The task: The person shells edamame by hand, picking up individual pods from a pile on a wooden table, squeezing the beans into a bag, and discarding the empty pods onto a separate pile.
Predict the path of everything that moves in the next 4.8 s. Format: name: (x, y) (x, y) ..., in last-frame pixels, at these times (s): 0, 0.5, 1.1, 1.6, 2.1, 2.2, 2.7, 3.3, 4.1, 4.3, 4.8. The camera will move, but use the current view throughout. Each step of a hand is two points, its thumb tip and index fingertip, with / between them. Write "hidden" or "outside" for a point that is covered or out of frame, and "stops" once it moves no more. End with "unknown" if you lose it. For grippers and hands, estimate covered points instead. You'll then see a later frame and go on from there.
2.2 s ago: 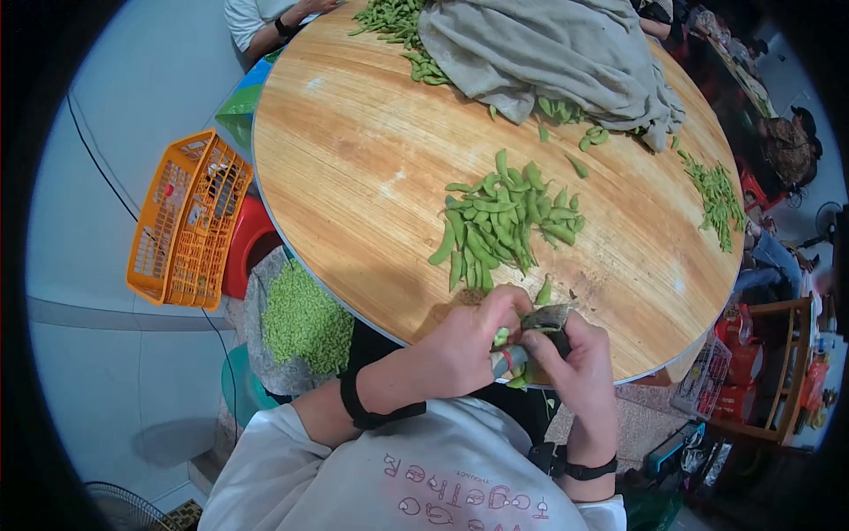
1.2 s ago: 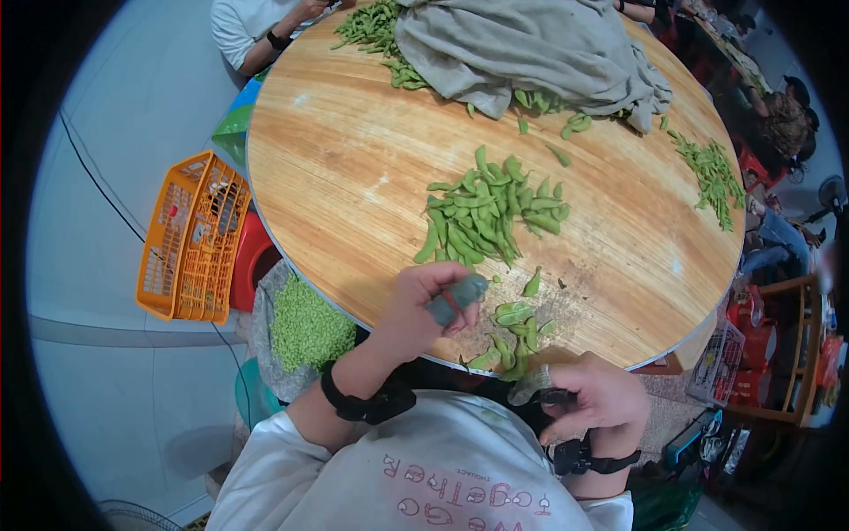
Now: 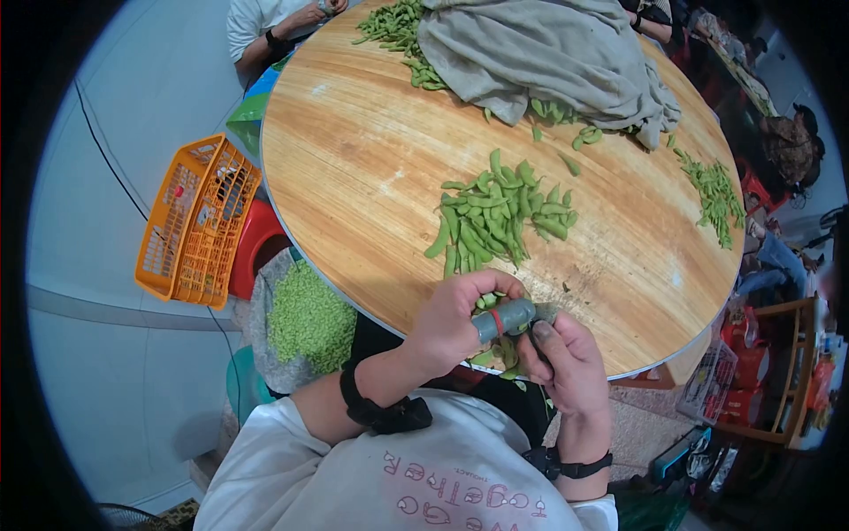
green edamame pod: (525, 323) (511, 300) hidden hidden hidden hidden hidden hidden hidden hidden hidden
green edamame pod: hidden hidden hidden (555, 281) (556, 292) (563, 307) (539, 315) (533, 329) hidden hidden hidden
handful of shelled edamame beans: (487, 301) (474, 299) (470, 300) (466, 301) (517, 310) (527, 312) (510, 286) hidden hidden (539, 300) (525, 300)
left hand: (519, 315)/(515, 300) (506, 318)/(506, 297) (456, 275)/(471, 260) (495, 319)/(508, 308) (535, 326)/(565, 305) (542, 318)/(569, 295) (537, 306)/(530, 292) (539, 320)/(524, 314) (541, 309)/(563, 276) (542, 315)/(568, 269) (546, 335)/(572, 301)
right hand: (538, 325)/(528, 337) (521, 306)/(512, 315) (518, 266)/(531, 259) (586, 286)/(593, 280) (568, 312)/(568, 310) (573, 313)/(571, 313) (562, 325)/(546, 339) (548, 325)/(536, 331) (562, 304)/(556, 303) (561, 296)/(557, 295) (562, 302)/(561, 291)

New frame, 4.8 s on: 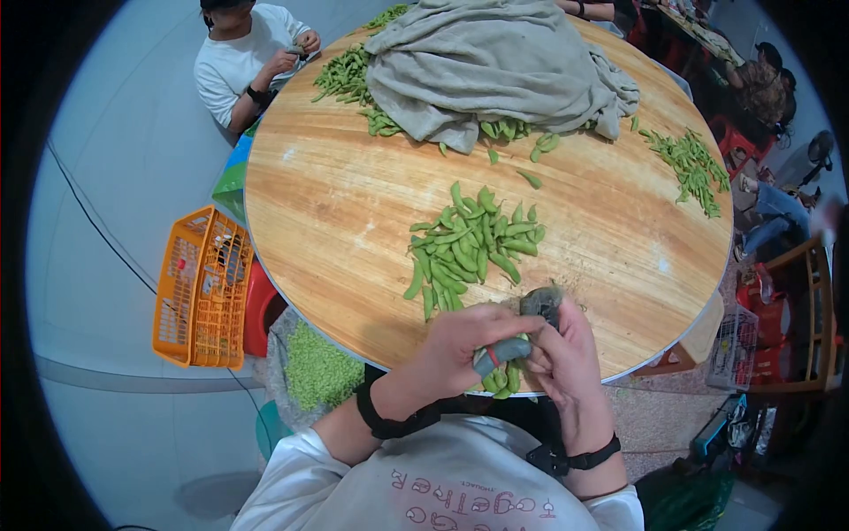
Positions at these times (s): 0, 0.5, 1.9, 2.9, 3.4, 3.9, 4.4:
green edamame pod: hidden hidden hidden (518, 282) (514, 328) (499, 336) hidden
left hand: (519, 355)/(536, 319) (505, 347)/(507, 322) (488, 346)/(506, 326) (342, 324)/(342, 294) (505, 337)/(511, 314) (503, 360)/(502, 343) (468, 349)/(484, 326)
right hand: (529, 321)/(527, 311) (517, 312)/(519, 303) (512, 321)/(522, 319) (526, 296)/(530, 291) (535, 334)/(527, 352) (513, 341)/(506, 353) (515, 315)/(526, 306)

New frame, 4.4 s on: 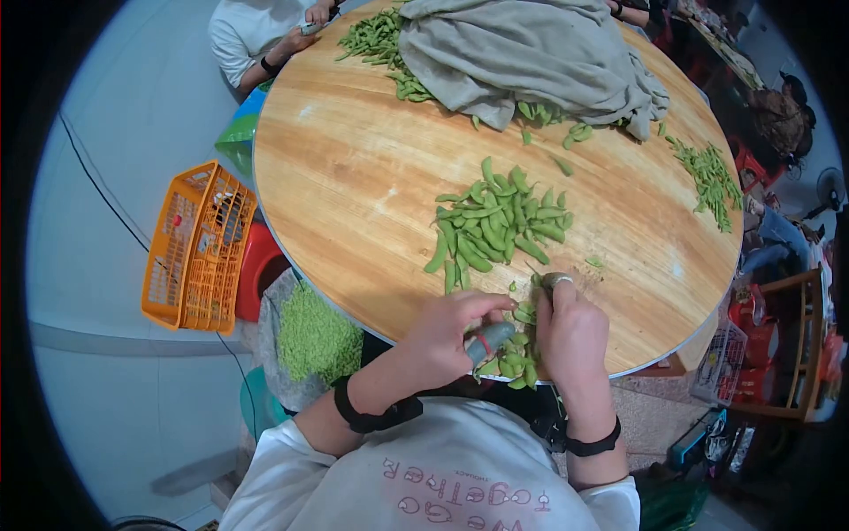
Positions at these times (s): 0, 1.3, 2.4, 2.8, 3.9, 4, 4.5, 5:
green edamame pod: (537, 283) (537, 304) hidden hidden hidden hidden hidden hidden
green edamame pod: hidden hidden hidden hidden (528, 313) (524, 316) (540, 367) hidden
handful of shelled edamame beans: hidden (496, 300) hidden hidden hidden (483, 314) hidden hidden
left hand: (493, 331)/(511, 309) (523, 303)/(523, 288) (500, 316)/(506, 300) (494, 325)/(496, 316) (505, 309)/(513, 292) (511, 316)/(517, 292) (513, 374)/(534, 352) (494, 308)/(495, 284)
right hand: (539, 300)/(552, 292) (552, 313)/(542, 337) (523, 329)/(533, 339) (509, 346)/(505, 354) (549, 281)/(559, 281) (541, 296)/(545, 296) (543, 330)/(550, 336) (525, 326)/(539, 325)

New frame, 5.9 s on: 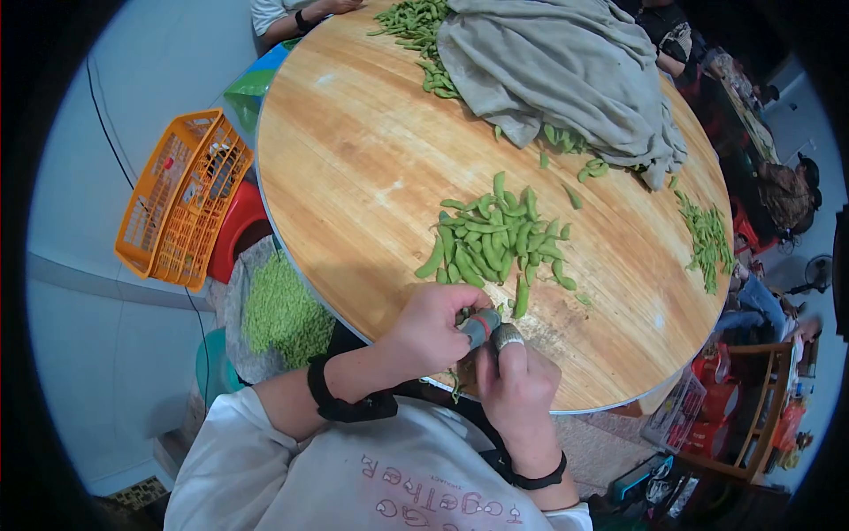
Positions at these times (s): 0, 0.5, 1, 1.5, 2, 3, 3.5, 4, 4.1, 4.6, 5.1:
green edamame pod: (521, 296) (522, 319) (509, 350) (513, 368) (535, 317) hidden hidden hidden hidden hidden hidden
handful of shelled edamame beans: hidden hidden (472, 320) (490, 313) (506, 307) (482, 319) (488, 318) (493, 318) (491, 319) (491, 331) (488, 333)
left hand: (484, 327)/(489, 323) (477, 342)/(501, 327) (506, 343)/(516, 329) (504, 353)/(513, 342) (532, 323)/(547, 301) (515, 340)/(519, 325) (504, 339)/(502, 331) (521, 348)/(526, 323) (511, 338)/(519, 316) (519, 351)/(534, 339) (512, 347)/(550, 315)
right hand: (480, 350)/(500, 357) (524, 334)/(537, 327) (535, 357)/(515, 367) (527, 363)/(510, 362) (541, 322)/(538, 324) (548, 340)/(526, 343) (521, 351)/(507, 360) (543, 337)/(534, 334) (543, 329)/(532, 337) (565, 280)/(577, 266) (548, 327)/(547, 327)

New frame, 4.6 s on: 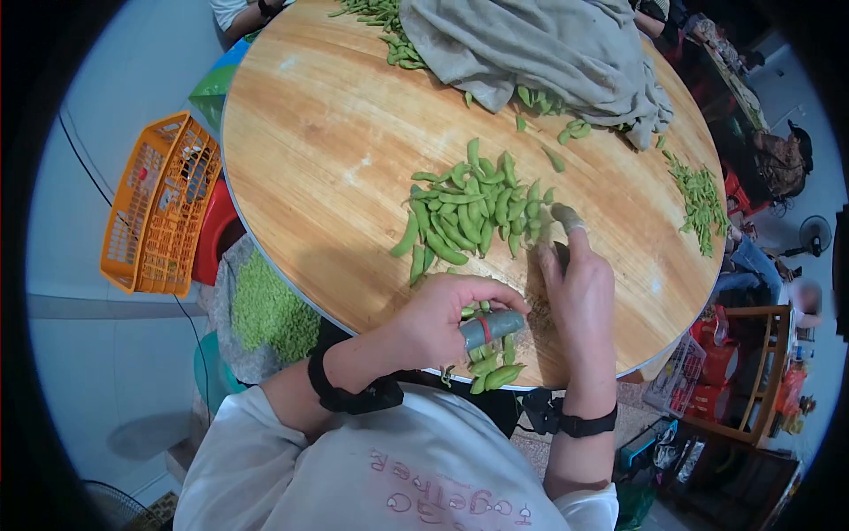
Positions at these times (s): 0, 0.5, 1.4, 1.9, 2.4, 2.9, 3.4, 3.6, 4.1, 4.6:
handful of shelled edamame beans: (474, 309) (470, 311) (463, 316) (471, 294) (464, 293) (456, 291) (448, 290) (455, 289) (446, 285) (441, 300)
left hand: (506, 329)/(522, 314) (498, 325)/(536, 288) (503, 337)/(508, 325) (500, 317)/(511, 289) (477, 321)/(496, 292) (452, 290)/(461, 275) (483, 304)/(495, 280) (482, 309)/(493, 288) (473, 299)/(483, 281) (477, 319)/(477, 306)
right hand: (551, 248)/(563, 233) (535, 301)/(535, 301) (512, 336)/(500, 345) (522, 311)/(512, 315) (507, 294)/(510, 296) (473, 390)/(475, 380) (501, 308)/(501, 298) (499, 307)/(499, 297) (509, 306)/(496, 329) (483, 319)/(475, 321)

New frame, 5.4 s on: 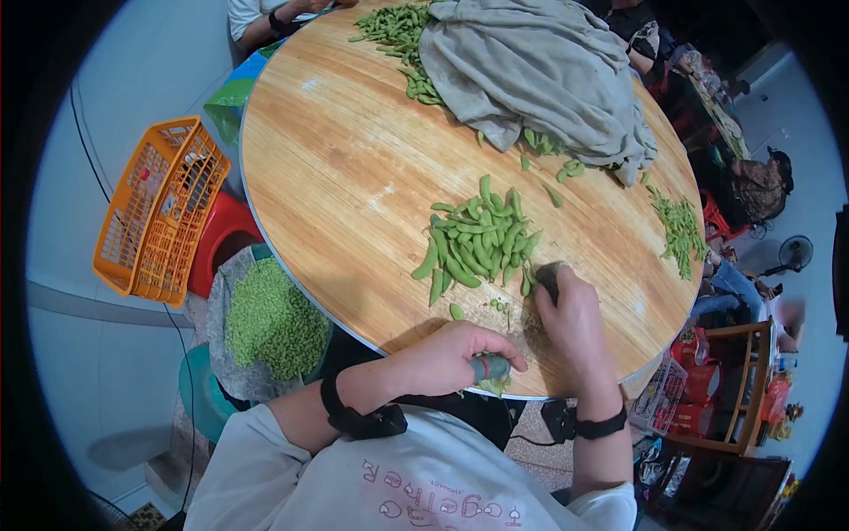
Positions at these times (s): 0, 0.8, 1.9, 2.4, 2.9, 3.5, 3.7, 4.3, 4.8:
green edamame pod: hidden (530, 287) (530, 287) (527, 314) (521, 343) (512, 336) (519, 331) hidden hidden
left hand: (500, 373)/(521, 369) (516, 343)/(525, 327) (515, 337)/(523, 323) (518, 331)/(524, 301) (515, 330)/(516, 322) (511, 348)/(515, 333) (516, 341)/(524, 326) (482, 305)/(498, 285) (498, 376)/(532, 349)
right hand: (542, 288)/(556, 283) (541, 350)/(527, 359) (521, 348)/(513, 355) (537, 316)/(526, 320) (533, 349)/(525, 359) (525, 343)/(520, 345) (532, 337)/(527, 344) (545, 244)/(548, 231) (528, 351)/(531, 345)

